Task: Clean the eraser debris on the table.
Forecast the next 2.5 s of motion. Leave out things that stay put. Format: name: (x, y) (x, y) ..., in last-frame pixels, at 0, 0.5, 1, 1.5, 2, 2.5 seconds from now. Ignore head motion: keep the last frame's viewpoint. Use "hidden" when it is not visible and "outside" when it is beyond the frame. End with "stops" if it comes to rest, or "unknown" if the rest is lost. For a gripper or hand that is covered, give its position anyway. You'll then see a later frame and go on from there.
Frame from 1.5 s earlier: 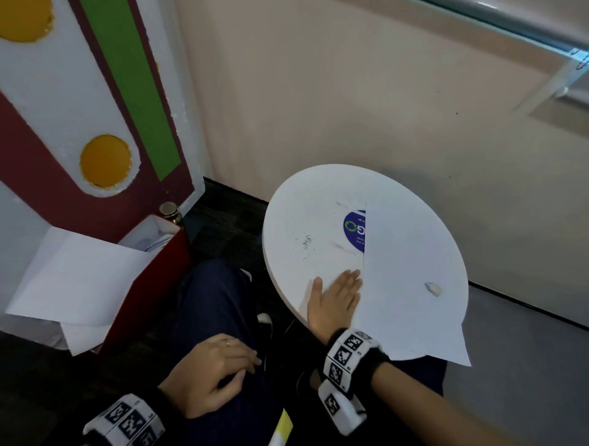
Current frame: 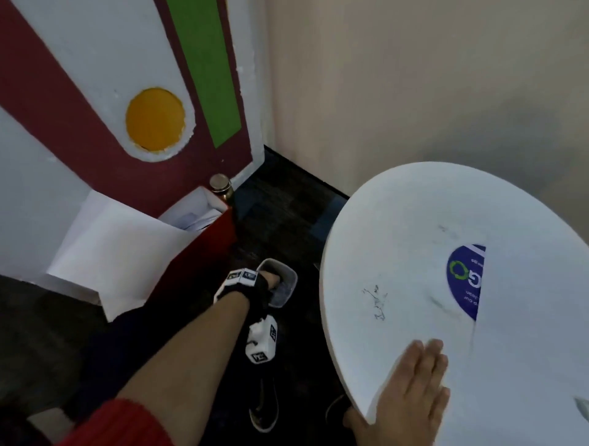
small translucent plastic container: hidden hidden hidden (302, 292) (303, 303) (300, 304)

